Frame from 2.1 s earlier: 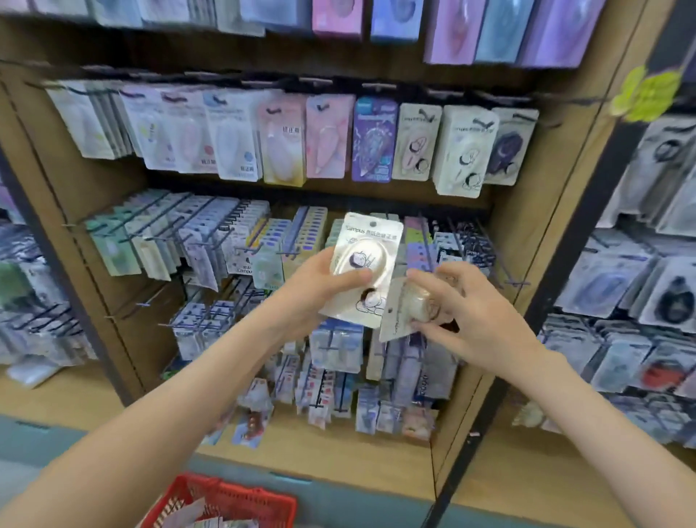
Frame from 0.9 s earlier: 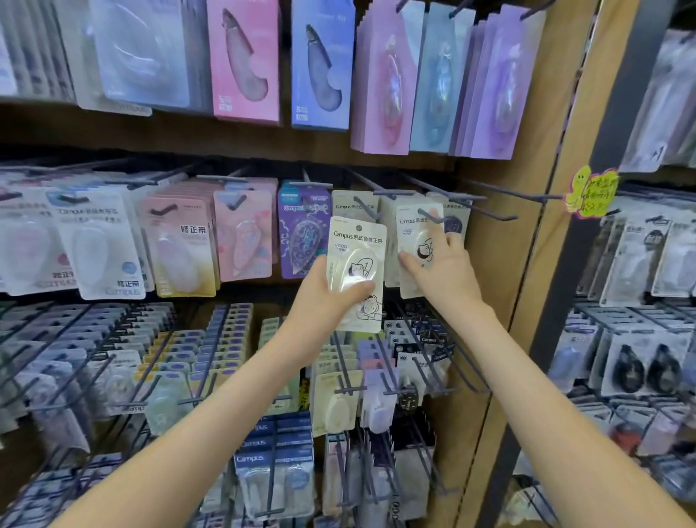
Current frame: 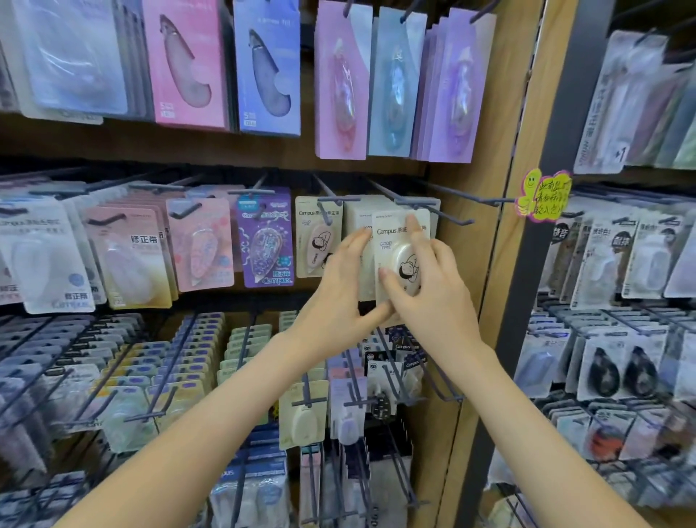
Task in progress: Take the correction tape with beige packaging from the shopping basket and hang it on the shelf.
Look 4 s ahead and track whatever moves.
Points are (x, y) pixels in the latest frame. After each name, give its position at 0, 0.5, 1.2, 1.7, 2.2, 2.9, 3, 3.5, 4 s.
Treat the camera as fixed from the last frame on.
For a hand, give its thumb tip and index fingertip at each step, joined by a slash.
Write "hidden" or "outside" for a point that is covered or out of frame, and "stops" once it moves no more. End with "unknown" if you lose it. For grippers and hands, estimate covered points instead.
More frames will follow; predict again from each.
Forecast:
white correction tape in beige pack: (401, 265) (385, 253) hidden hidden hidden hidden hidden hidden (374, 246)
left hand: (397, 296)/(368, 230) (372, 293)/(367, 239) (84, 526)/(89, 471) outside outside outside outside outside outside
right hand: (385, 267)/(414, 209) (366, 264)/(390, 212) (106, 500)/(112, 443) outside outside outside outside outside outside

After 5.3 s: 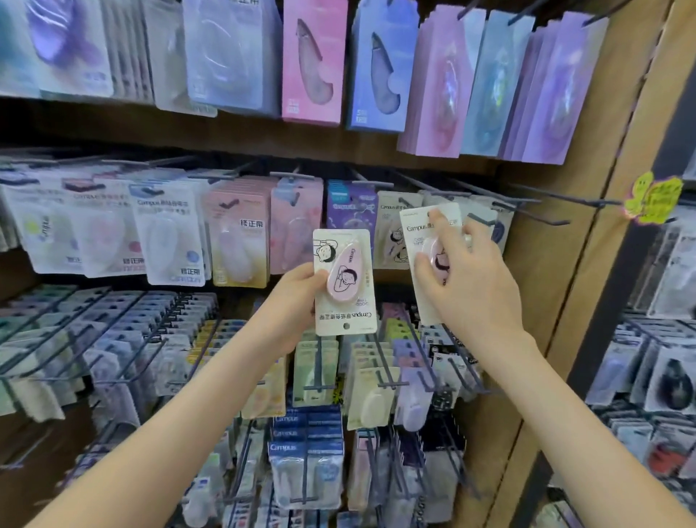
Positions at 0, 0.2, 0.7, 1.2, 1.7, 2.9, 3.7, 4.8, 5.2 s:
pink correction tape in beige pack: (435, 262) (441, 263) (403, 240) (419, 221) (419, 221) hidden hidden hidden hidden
pink correction tape in beige pack: (345, 281) (350, 276) (320, 280) (344, 321) (425, 250) (403, 229) hidden hidden hidden
left hand: (332, 275)/(348, 274) (335, 268)/(352, 265) (303, 270)/(320, 266) (345, 290)/(361, 290) (374, 258)/(376, 239) (345, 271)/(359, 225) outside outside outside
right hand: (424, 252)/(437, 211) (424, 251)/(447, 206) (382, 246)/(417, 206) (370, 339)/(330, 279) (413, 270)/(434, 215) (375, 246)/(413, 202) outside outside outside

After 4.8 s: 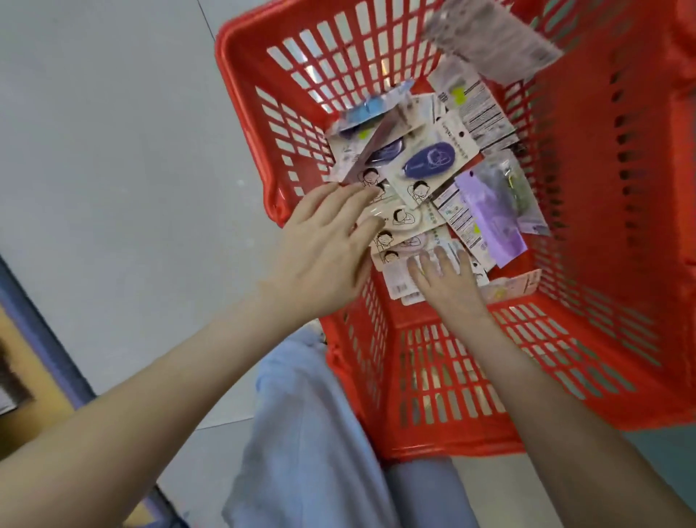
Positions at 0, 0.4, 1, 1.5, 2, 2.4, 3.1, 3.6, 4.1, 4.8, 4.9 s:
pink correction tape in beige pack: (415, 246) (577, 279) hidden hidden hidden hidden hidden hidden hidden hidden hidden
left hand: (361, 245)/(368, 220) (540, 332)/(447, 161) unknown
right hand: (438, 276)/(426, 265) (543, 344)/(571, 238) unknown

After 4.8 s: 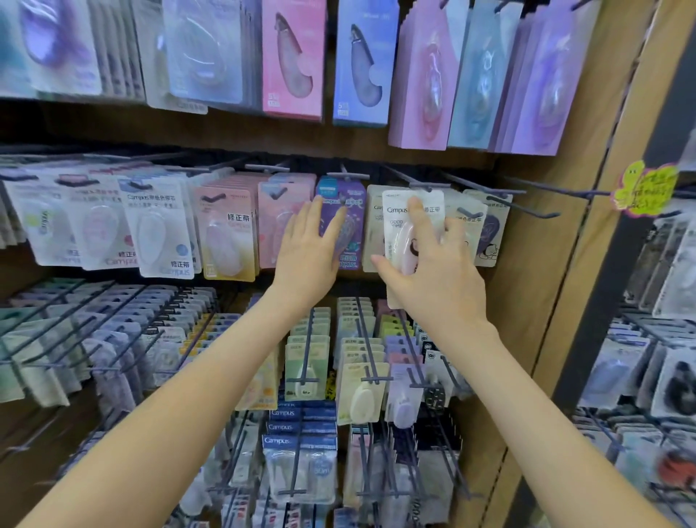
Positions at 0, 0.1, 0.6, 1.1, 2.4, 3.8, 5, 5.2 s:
left hand: (336, 251)/(337, 203) (337, 253)/(339, 206) (341, 260)/(343, 213) (344, 265)/(348, 217) outside outside outside outside
right hand: (375, 254)/(417, 193) (375, 257)/(419, 196) (371, 259)/(416, 195) (367, 254)/(415, 200) outside outside outside outside

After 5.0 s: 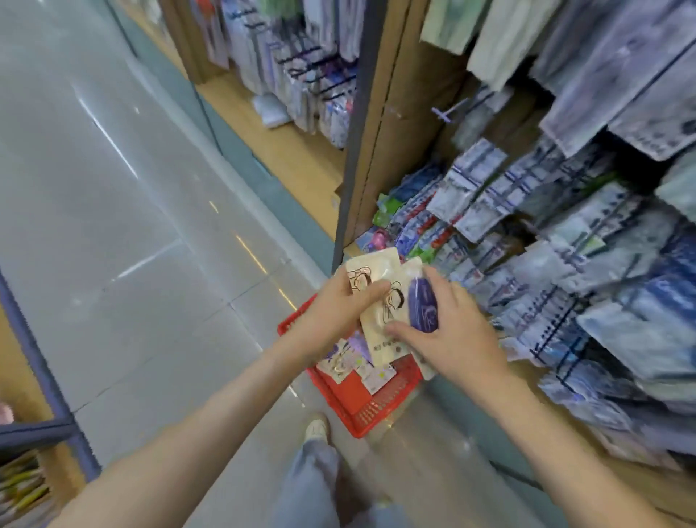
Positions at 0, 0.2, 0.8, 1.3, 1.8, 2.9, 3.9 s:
dark purple correction tape in beige pack: (420, 314) (541, 376) hidden hidden hidden hidden hidden
white correction tape in beige pack: (381, 305) (477, 339) outside hidden hidden hidden hidden
left hand: (385, 281)/(390, 274) (509, 335)/(495, 291) unknown
right hand: (381, 323)/(420, 258) (507, 405)/(568, 288) unknown

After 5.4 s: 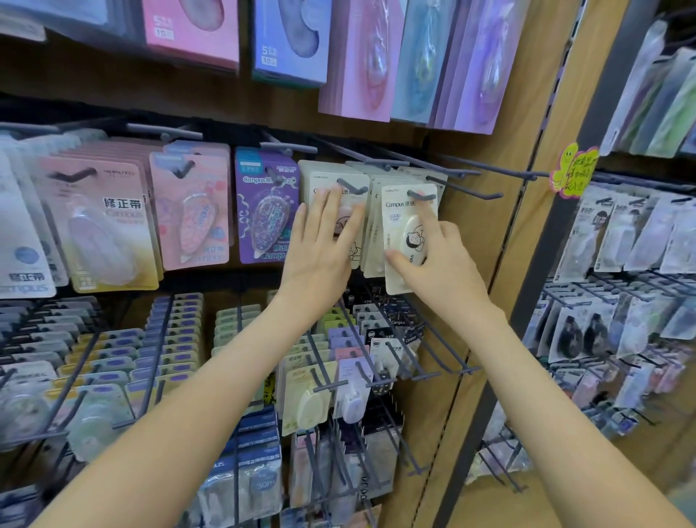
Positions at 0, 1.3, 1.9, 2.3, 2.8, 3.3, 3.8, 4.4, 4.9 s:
left hand: (333, 248)/(351, 201) outside outside outside outside outside outside outside outside
right hand: (388, 243)/(417, 191) outside outside outside outside outside outside outside outside

